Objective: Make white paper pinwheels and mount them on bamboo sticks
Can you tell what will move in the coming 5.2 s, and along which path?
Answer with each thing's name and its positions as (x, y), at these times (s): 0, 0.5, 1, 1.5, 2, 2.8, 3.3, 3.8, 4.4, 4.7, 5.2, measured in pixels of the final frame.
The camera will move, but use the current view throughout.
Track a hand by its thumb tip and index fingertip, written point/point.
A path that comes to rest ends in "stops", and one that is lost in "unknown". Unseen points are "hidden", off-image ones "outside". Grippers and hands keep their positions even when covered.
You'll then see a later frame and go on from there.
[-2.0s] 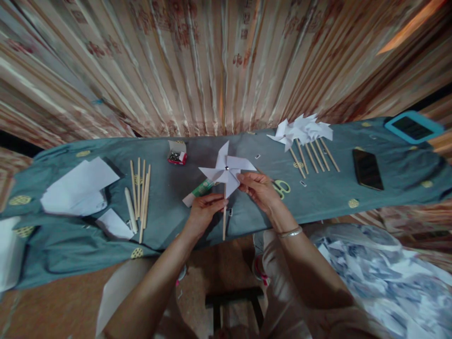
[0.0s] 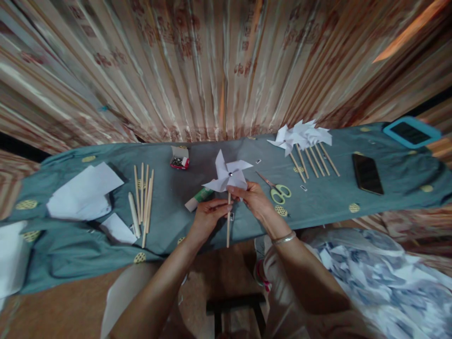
white paper pinwheel on a bamboo stick: (230, 177) (217, 168) (197, 159) (268, 131) (272, 135) (279, 143) stops
square sheet of white paper: hidden hidden hidden hidden hidden hidden hidden (97, 188) (213, 201) (226, 213) (235, 222)
left hand: (235, 207)/(233, 202) (225, 197)/(223, 193) (209, 189)/(209, 184) (213, 200)/(212, 191) (214, 203)/(213, 194) (202, 207)/(206, 208) (138, 202)/(130, 192) (133, 198)/(127, 187) (193, 211)/(193, 194) (214, 216)/(212, 205) (230, 218)/(229, 208)
right hand: (225, 190)/(233, 195) (224, 199)/(226, 197) (209, 214)/(214, 216) (283, 172)/(285, 175) unknown

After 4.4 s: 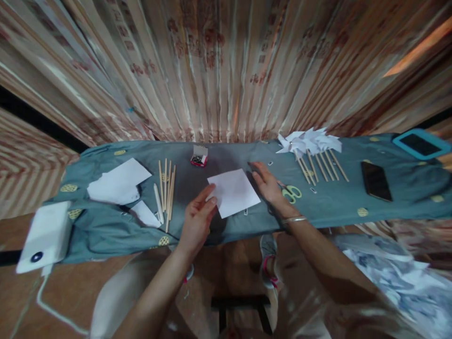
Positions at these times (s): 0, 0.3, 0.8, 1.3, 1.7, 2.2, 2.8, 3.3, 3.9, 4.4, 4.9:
square sheet of white paper: (234, 192) (242, 206) (250, 215) (245, 206) stops
left hand: (218, 198)/(215, 186) (232, 206)/(228, 198) (246, 211)/(244, 202) (238, 211)/(238, 203) (234, 212)/(234, 200) (251, 232)/(250, 212) (251, 234)/(250, 211) (252, 235)/(250, 211) (249, 235)/(247, 211) (227, 239)/(229, 216) (228, 239)/(229, 216)
right hand: (253, 175)/(249, 164) (274, 200)/(256, 183) (264, 222)/(258, 221) (252, 209)/(254, 212) (252, 204)/(253, 208) (252, 204)/(253, 206) (252, 202)/(252, 205) (250, 202)/(253, 205) (257, 211)/(257, 203) (271, 208)/(263, 204) (257, 208)/(256, 207)

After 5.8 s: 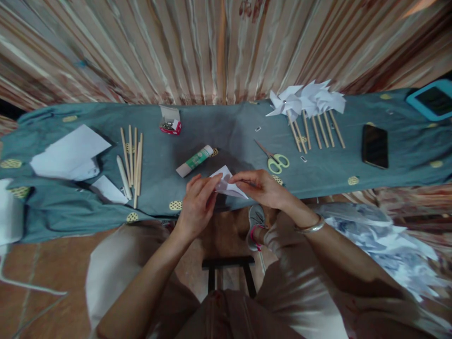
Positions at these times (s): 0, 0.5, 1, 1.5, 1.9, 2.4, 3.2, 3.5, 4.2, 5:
square sheet of white paper: (226, 184) (227, 175) (227, 180) (223, 180) (221, 179) (218, 179) stops
left hand: (214, 192)/(223, 178) (210, 188)/(220, 186) (215, 196)/(219, 194) (215, 193)/(214, 196) (211, 192)/(212, 196) (209, 193)/(210, 195) (212, 194)/(214, 195) (209, 192)/(211, 192) (207, 192)/(210, 184) (208, 191)/(211, 186)
right hand: (236, 184)/(227, 186) (244, 178)/(234, 177) (242, 184)/(239, 188) (234, 173)/(232, 176) (230, 170)/(227, 172) (227, 173)/(227, 173) (230, 180)/(230, 183) (227, 178)/(227, 181) (224, 176)/(224, 178) (224, 175)/(223, 176)

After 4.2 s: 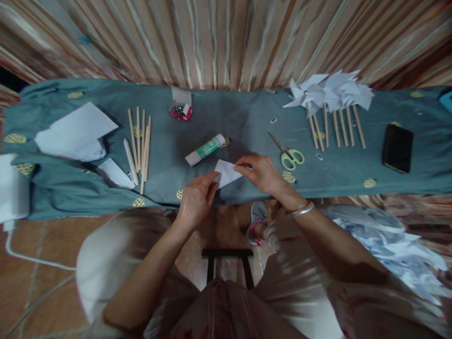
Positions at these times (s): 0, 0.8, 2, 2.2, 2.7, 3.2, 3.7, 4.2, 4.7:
left hand: (216, 183)/(219, 174) (217, 182)/(219, 177) (217, 183)/(219, 180) (217, 183)/(219, 180) (224, 187)/(233, 180) (213, 198)/(224, 189) (198, 205)/(210, 195) stops
right hand: (235, 168)/(233, 170) (234, 166)/(233, 168) (242, 170)/(249, 148) (249, 167)/(249, 148) (240, 182)/(230, 184) (241, 182)/(231, 185) (246, 181)/(235, 184) (265, 174)/(254, 175) (239, 172)/(237, 169)

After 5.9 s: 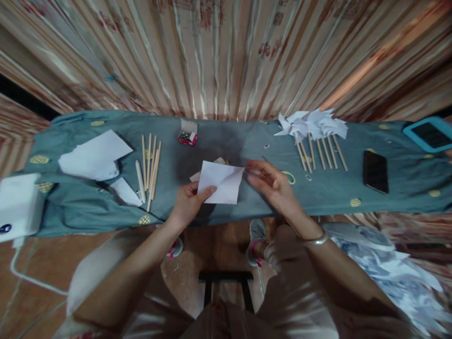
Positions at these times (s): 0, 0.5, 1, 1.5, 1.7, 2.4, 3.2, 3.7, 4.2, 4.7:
square sheet of white paper: (221, 182) (229, 198) (229, 197) (230, 197) (229, 194) (229, 193) (228, 189) (228, 188) (231, 180) (219, 163)
left hand: (219, 189)/(215, 191) (218, 196)/(219, 197) (218, 195)/(219, 194) (217, 194)/(218, 193) (217, 194)/(217, 194) (217, 194)/(217, 195) (218, 192)/(219, 190) (217, 192)/(215, 194) (224, 185)/(221, 184) (217, 173)/(213, 169)
right hand: (246, 179)/(244, 167) (241, 197)/(240, 178) (239, 196)/(238, 180) (248, 185)/(242, 180) (243, 190)/(240, 179) (236, 204)/(237, 177) (238, 206)/(226, 206) (243, 213)/(234, 216) (284, 176)/(288, 170) (281, 180)/(279, 172)

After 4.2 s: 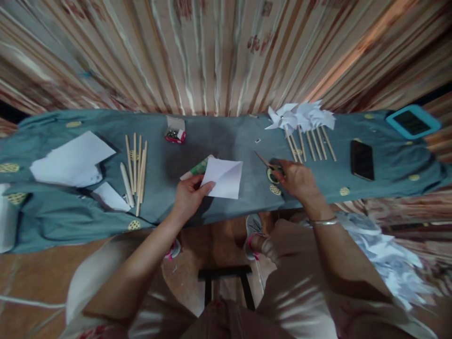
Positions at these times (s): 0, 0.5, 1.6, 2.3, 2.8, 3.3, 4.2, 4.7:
square sheet of white paper: (222, 178) (209, 161) (197, 148) (191, 149) (194, 156) (200, 154) (222, 166) (192, 140)
green-handled scissors: (271, 169) (269, 169) (229, 140) (232, 143) (248, 158) (236, 162) (252, 154) (218, 180)
left hand: (215, 183)/(213, 183) (207, 171)/(204, 167) (191, 153)/(189, 152) (184, 153)/(184, 153) (185, 160)/(184, 159) (191, 155)/(189, 155) (214, 158)/(213, 156) (184, 139)/(188, 143)
right hand: (276, 171)/(279, 164) (273, 174)/(272, 167) (229, 151)/(227, 152) (237, 142)/(230, 138) (253, 163)/(252, 156) (237, 160)/(238, 161) (239, 158)/(241, 152) (211, 189)/(208, 182)

